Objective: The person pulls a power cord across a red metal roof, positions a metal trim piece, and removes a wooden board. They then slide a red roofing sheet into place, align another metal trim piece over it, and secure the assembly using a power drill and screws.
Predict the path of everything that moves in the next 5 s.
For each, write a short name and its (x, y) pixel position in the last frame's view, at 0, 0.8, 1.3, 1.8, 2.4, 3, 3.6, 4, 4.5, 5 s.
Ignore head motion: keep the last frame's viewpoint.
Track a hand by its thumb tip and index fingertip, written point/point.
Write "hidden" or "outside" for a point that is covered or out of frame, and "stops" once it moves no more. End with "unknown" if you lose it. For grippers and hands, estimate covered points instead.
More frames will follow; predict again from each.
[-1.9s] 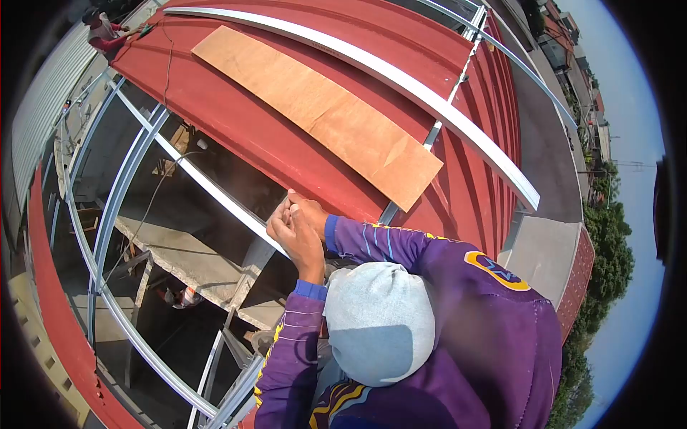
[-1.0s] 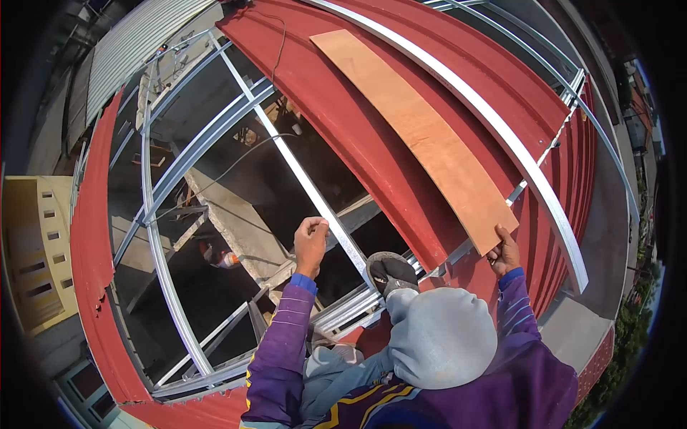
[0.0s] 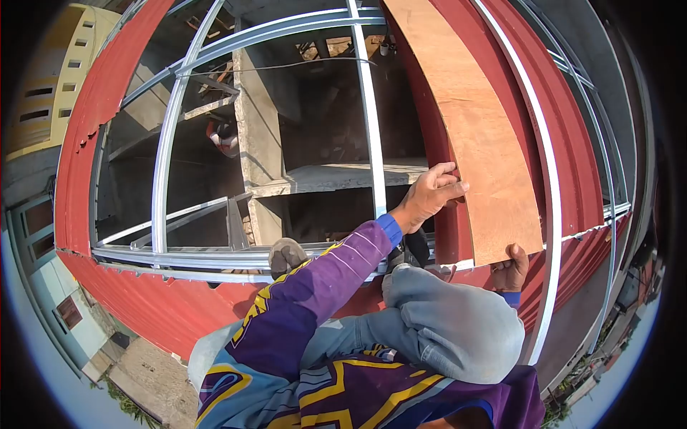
plywood board: (479, 123) (413, 172) (316, 153) (294, 142) (294, 142) hidden hidden hidden hidden hidden
left hand: (467, 185)/(455, 167) (371, 169)/(375, 174) (341, 175)/(347, 177) (377, 218)/(372, 220) (369, 218)/(363, 218) (369, 192)/(364, 191) (384, 186)/(361, 168) (383, 187)/(363, 169) (380, 186)/(361, 168) (375, 188)/(351, 174)
right hand: (516, 247)/(512, 243) (531, 217)/(530, 204) (332, 145)/(343, 142) (348, 172)/(353, 172) (379, 204)/(378, 192) (403, 189)/(404, 189) (493, 249)/(498, 259) (489, 246)/(495, 258) stops

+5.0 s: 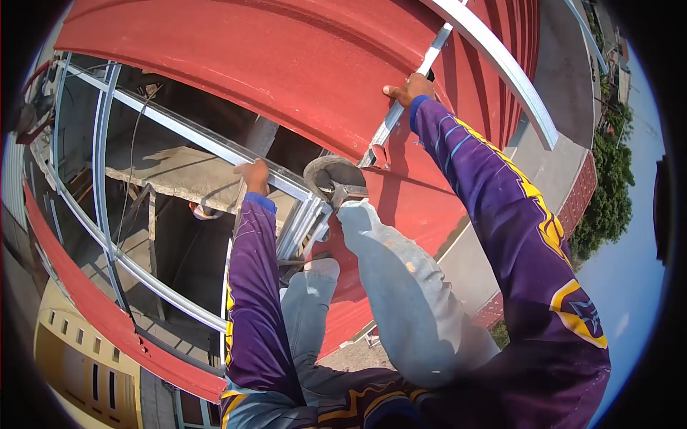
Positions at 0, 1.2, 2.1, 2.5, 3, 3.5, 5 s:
long silver metal trim piece: (483, 38) (483, 38) (483, 38) outside outside outside outside
left hand: (258, 161)/(236, 173) (256, 164)/(235, 175) (253, 184)/(251, 158) (255, 180)/(252, 155) (260, 180)/(251, 164) (259, 159)/(233, 169) unknown
right hand: (384, 90)/(406, 89) (384, 92)/(403, 92) (463, 53)/(477, 47) (506, 55)/(507, 57) (582, 52)/(597, 34) (560, 43)/(569, 27) (519, 4)/outside

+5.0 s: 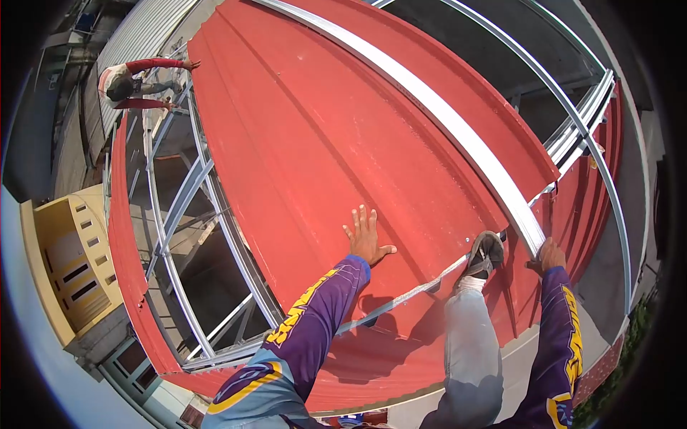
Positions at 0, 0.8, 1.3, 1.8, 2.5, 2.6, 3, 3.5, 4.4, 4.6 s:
long silver metal trim piece: (429, 99) (461, 131) (448, 103) (447, 104) (442, 107) (442, 107) (442, 107) (442, 107) (486, 160) (474, 154)
right hand: (529, 266)/(549, 244) (526, 264)/(547, 248) (537, 258)/(556, 237) (531, 256)/(553, 236) (472, 233)/(478, 245) (433, 250)/(438, 262) (376, 283)/(374, 288) (373, 280)/(385, 269) (521, 236)/(545, 212) (524, 236)/(546, 211)

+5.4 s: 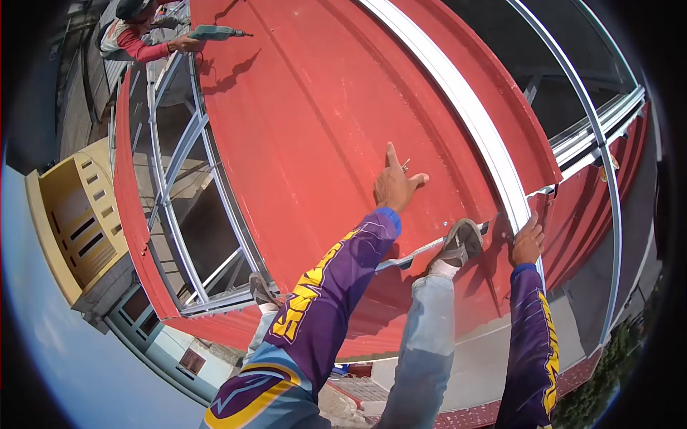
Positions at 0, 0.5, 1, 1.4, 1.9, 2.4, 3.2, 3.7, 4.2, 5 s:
long silver metal trim piece: (464, 99) (467, 98) (447, 59) stops
small bunch of screws: (405, 166) (355, 188) (353, 190) (348, 190) (352, 189) (347, 191) (347, 194) (351, 194) (342, 197) (363, 180)
left hand: (426, 180)/(384, 151) (376, 196)/(337, 184) (374, 194)/(353, 179) (370, 193)/(359, 186) (371, 195)/(355, 188) (363, 195)/(352, 191) (366, 195)/(354, 191) (371, 195)/(350, 183) (360, 198)/(347, 188) (377, 184)/(353, 173)
right hand: (508, 235)/(538, 212) (508, 234)/(536, 213) (532, 193)/(561, 185) (538, 159)/(567, 169) unknown

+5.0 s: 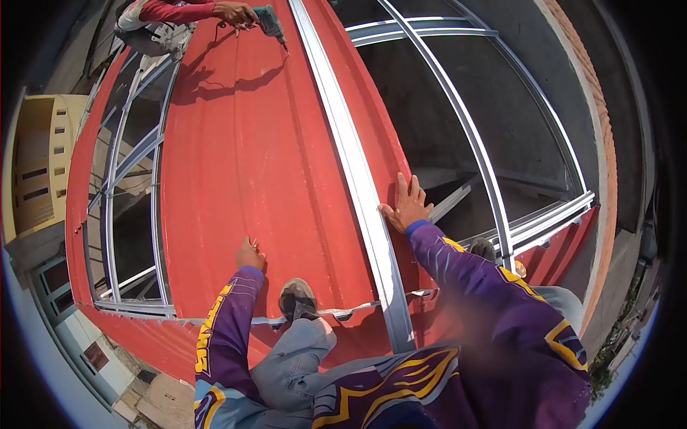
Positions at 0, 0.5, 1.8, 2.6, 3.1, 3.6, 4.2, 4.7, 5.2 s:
long silver metal trim piece: (348, 145) (348, 145) (348, 145) (378, 229) (358, 159) (357, 157) (348, 144) (347, 112) (335, 87)
small bunch of screws: (255, 246) (334, 250) (335, 260) (309, 264) (382, 262) (369, 228) (333, 255) stops
left hand: (266, 252)/(249, 237) (346, 245)/(322, 238) (343, 250)/(322, 245) (320, 256)/(314, 256) (403, 258)/(372, 246) (388, 224)/(357, 220) (336, 248)/(324, 248) (335, 247)/(324, 249) (341, 245)/(320, 244)
right hand: (384, 206)/(405, 179) (382, 208)/(396, 183) (399, 206)/(395, 166) (394, 227)/(358, 238) (376, 231)/(361, 235) (362, 183)/(348, 185) (357, 182)/(344, 184) (360, 149)/(342, 151) (371, 156)/(343, 141)

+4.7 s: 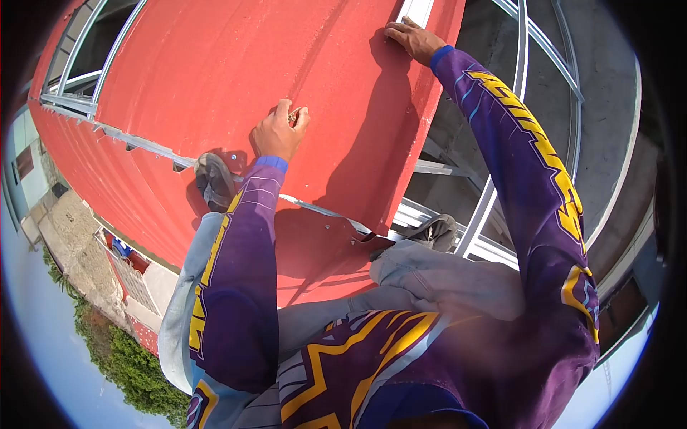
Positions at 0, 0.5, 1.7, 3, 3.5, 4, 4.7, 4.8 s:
long silver metal trim piece: (416, 9) outside hidden outside outside outside hidden hidden
small bunch of screws: (293, 117) (293, 115) (286, 110) (289, 80) (292, 83) (296, 86) (277, 124) (278, 122)
left hand: (303, 111)/(288, 105) (311, 112)/(288, 96) (304, 122)/(287, 93) (316, 91)/(287, 80) unknown
right hand: (404, 42)/(384, 30) (413, 55)/(397, 19) (488, 158)/(502, 154) (495, 162)/(502, 158) unknown

